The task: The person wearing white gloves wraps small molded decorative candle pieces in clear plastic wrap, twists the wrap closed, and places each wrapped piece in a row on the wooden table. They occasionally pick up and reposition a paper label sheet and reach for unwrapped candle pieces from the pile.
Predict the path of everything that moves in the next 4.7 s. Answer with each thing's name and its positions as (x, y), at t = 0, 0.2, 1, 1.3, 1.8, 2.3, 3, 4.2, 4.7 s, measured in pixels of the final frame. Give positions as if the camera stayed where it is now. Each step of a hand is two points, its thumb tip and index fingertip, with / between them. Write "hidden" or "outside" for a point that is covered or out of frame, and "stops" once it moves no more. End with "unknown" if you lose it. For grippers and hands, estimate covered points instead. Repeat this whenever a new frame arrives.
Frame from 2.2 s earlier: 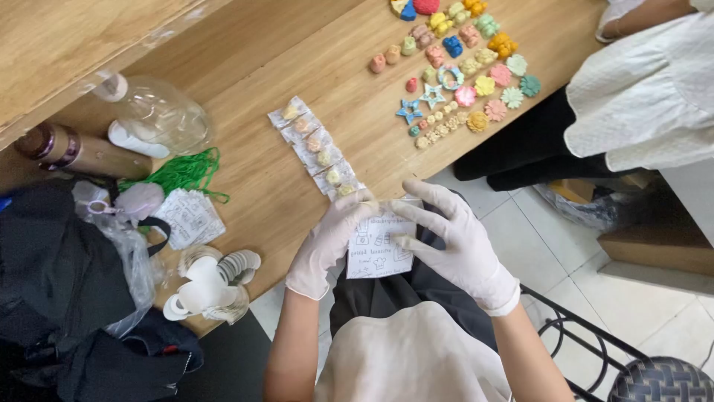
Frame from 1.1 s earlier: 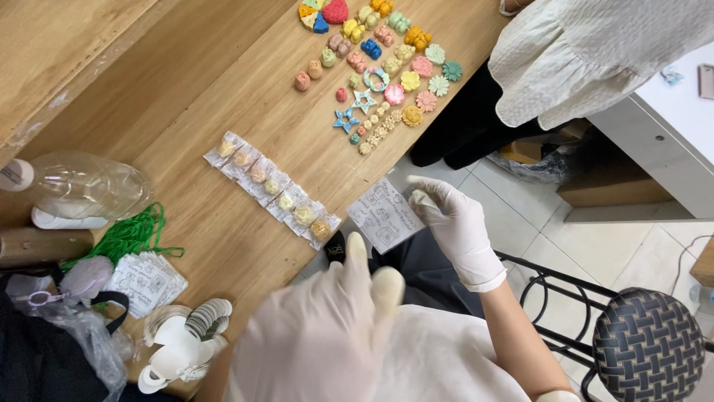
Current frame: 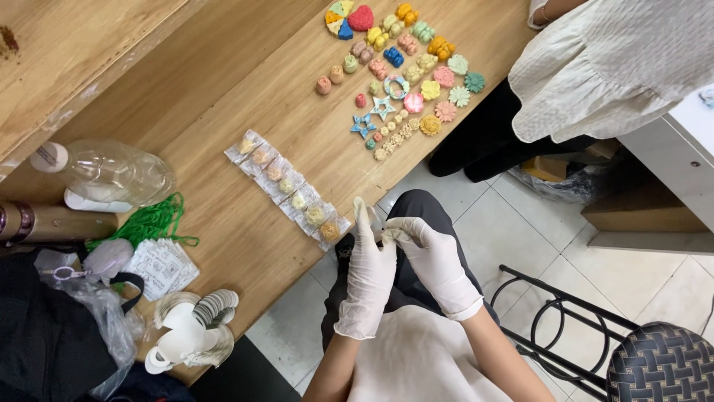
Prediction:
printed translucent wrapper bag: (377, 227) (370, 220) (377, 231) (385, 220) (383, 227) (381, 228) (382, 225) (274, 224) (299, 172)
small pink rosebud candle: (360, 100) (360, 100) (360, 100) (360, 100) (360, 100) (360, 100) (360, 100) (366, 102) (357, 199)
left hand: (389, 234)/(358, 198) (379, 236)/(344, 202) (384, 229)/(345, 212) (399, 235)/(372, 224) (386, 226)/(371, 195) (374, 223)/(362, 193) (347, 199)/(367, 210) (241, 221)/(262, 203) (264, 174)/(270, 149)
right hand: (395, 234)/(392, 223) (390, 242)/(389, 229) (398, 248)/(392, 238) (399, 246)/(393, 235) (390, 238)/(390, 225) (393, 229)/(390, 222) (390, 219)/(391, 213) (367, 112)/(366, 103) (369, 200)/(358, 191)

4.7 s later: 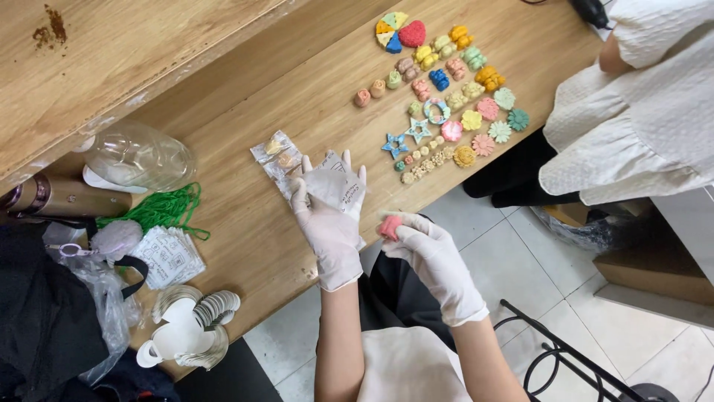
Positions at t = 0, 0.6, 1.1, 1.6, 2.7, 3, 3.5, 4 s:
printed translucent wrapper bag: (332, 185) (352, 233) (353, 278) (369, 283) (370, 281) (365, 298) (389, 297) (391, 287)
small pink rosebud candle: (389, 227) (378, 249) (360, 283) (362, 297) (356, 290) (350, 307) (370, 315) (368, 301)
left hand: (298, 184)/(305, 155) (304, 232)/(311, 198) (333, 277)/(343, 255) (343, 274)/(352, 261) (329, 268)/(355, 260) (343, 283)/(370, 269) (369, 314)/(377, 264) (348, 281)/(359, 258)
right hand: (401, 229)/(390, 215) (391, 254)/(386, 238) (395, 271)/(388, 272) (392, 301)/(385, 283) (402, 300)/(393, 293) (392, 339)/(367, 306) (406, 302)/(396, 300) (401, 291)/(391, 288)

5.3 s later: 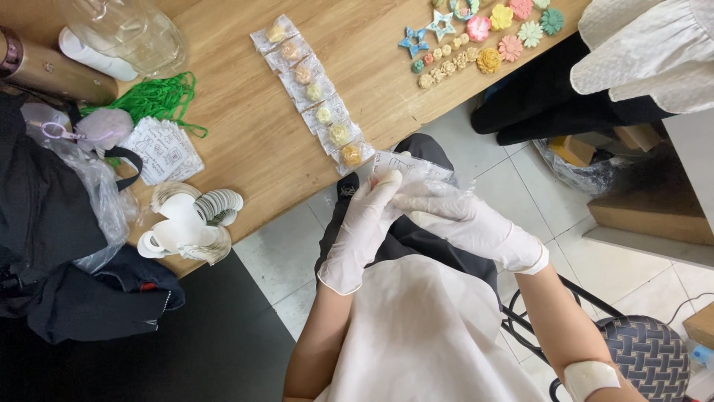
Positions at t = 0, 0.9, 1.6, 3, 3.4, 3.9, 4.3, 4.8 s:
printed translucent wrapper bag: (411, 179) (444, 219) (465, 191) (462, 189) (454, 180) (457, 183) (455, 198) (446, 189)
small pink rosebud candle: hidden (443, 222) (458, 219) (452, 215) (448, 207) (446, 201) (446, 203) (442, 196)
left hand: (393, 176)/(399, 170) (413, 204)/(454, 206) (417, 175)/(417, 145) (423, 160)/(447, 154) (433, 182)/(442, 167) (423, 175)/(436, 164) (425, 176)/(443, 160) (422, 179)/(436, 156)
right hand: (417, 221)/(398, 205) (460, 206)/(462, 197) (474, 166)/(471, 150) (474, 167)/(483, 121) (463, 182)/(460, 151) (466, 179)/(456, 150) (459, 179)/(457, 165) (463, 212)/(454, 188)

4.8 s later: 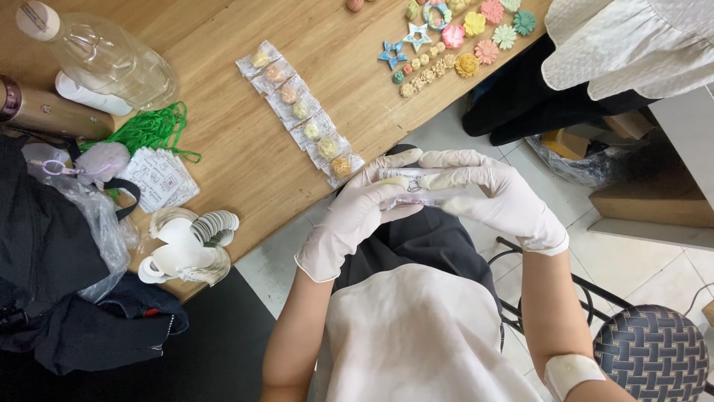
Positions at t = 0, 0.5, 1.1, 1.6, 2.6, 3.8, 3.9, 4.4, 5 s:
printed translucent wrapper bag: (417, 186) (412, 183) (352, 141) (252, 29) hidden (228, 36) stops
small pink rosebud candle: (417, 194) (414, 189) (355, 138) (246, 32) hidden (226, 34) stops
printed translucent wrapper bag: hidden hidden hidden hidden hidden (132, 178) (130, 170) (346, 153) (427, 161)
left hand: (402, 180)/(415, 158) (400, 187)/(408, 171) (352, 146)/(353, 133) (240, 35)/(245, 32) (248, 68)/(236, 60) (166, 174)/(159, 179) (148, 161)/(134, 162) (305, 134)/(314, 140) (424, 130)/(431, 137)
right hand: (444, 209)/(432, 186) (430, 181)/(425, 172) (375, 135)/(366, 132) (359, 77)/(359, 75) (384, 99)/(380, 103) (397, 170)/(383, 170) (398, 171)/(385, 169) (391, 153)/(395, 134) (455, 142)/(449, 114)

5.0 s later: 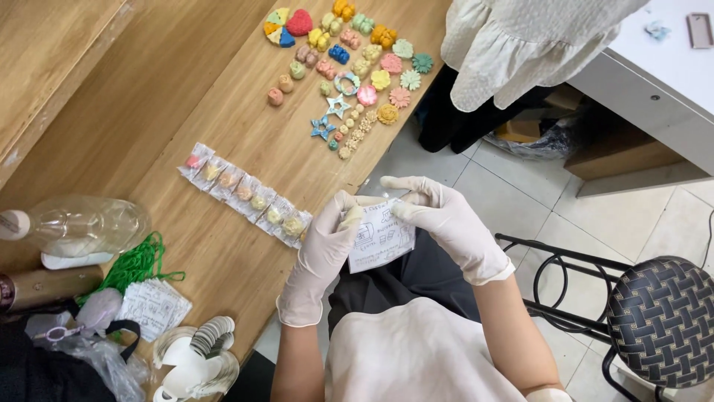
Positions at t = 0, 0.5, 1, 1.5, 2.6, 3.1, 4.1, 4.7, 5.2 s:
printed translucent wrapper bag: (379, 233) (400, 201) (378, 177) (367, 183) (349, 166) (329, 174) (320, 182) (313, 190) (324, 207)
left hand: (365, 212)/(374, 214) (382, 248)/(356, 218) outside/(379, 243) (364, 183)/(374, 181) (349, 182)/(345, 157) (327, 184)/(325, 159) (334, 200)/(297, 160) (319, 203)/(269, 179) (310, 210)/(285, 172)
right hand: (397, 209)/(386, 183) (414, 165)/(411, 148) (391, 131)/(384, 115) (375, 137)/(376, 95) (353, 169)/(374, 119) (359, 163)/(361, 152) (343, 191)/(335, 179) (331, 211)/(328, 203) (333, 208)/(340, 191)

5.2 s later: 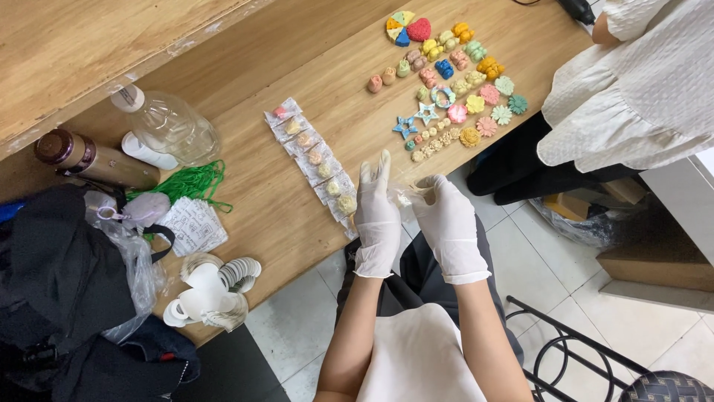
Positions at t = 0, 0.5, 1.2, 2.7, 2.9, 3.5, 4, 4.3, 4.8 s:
printed translucent wrapper bag: (403, 195) (398, 195) (397, 191) (354, 185) (336, 182) (332, 156) (371, 152) (385, 161) (384, 162)
small pale green rosebud candle: (423, 95) (423, 95) (423, 95) (423, 95) (423, 95) (419, 107) (398, 183) (413, 187) (413, 192)
left hand: (386, 195)/(382, 151) (389, 182)/(375, 149) (383, 195)/(375, 150) (329, 165)/(348, 160) (305, 161)/(328, 152) (298, 142)/(304, 125) (354, 150)/(329, 103) (378, 163)/(345, 109) (383, 174)/(342, 108)
right hand: (413, 199)/(424, 186) (401, 194)/(409, 194) (416, 192)/(420, 188) (433, 114)/(441, 97) (430, 93)/(434, 75) (426, 102)/(426, 96) (417, 183)/(406, 182) (432, 187)/(426, 188) (434, 192)/(419, 189)

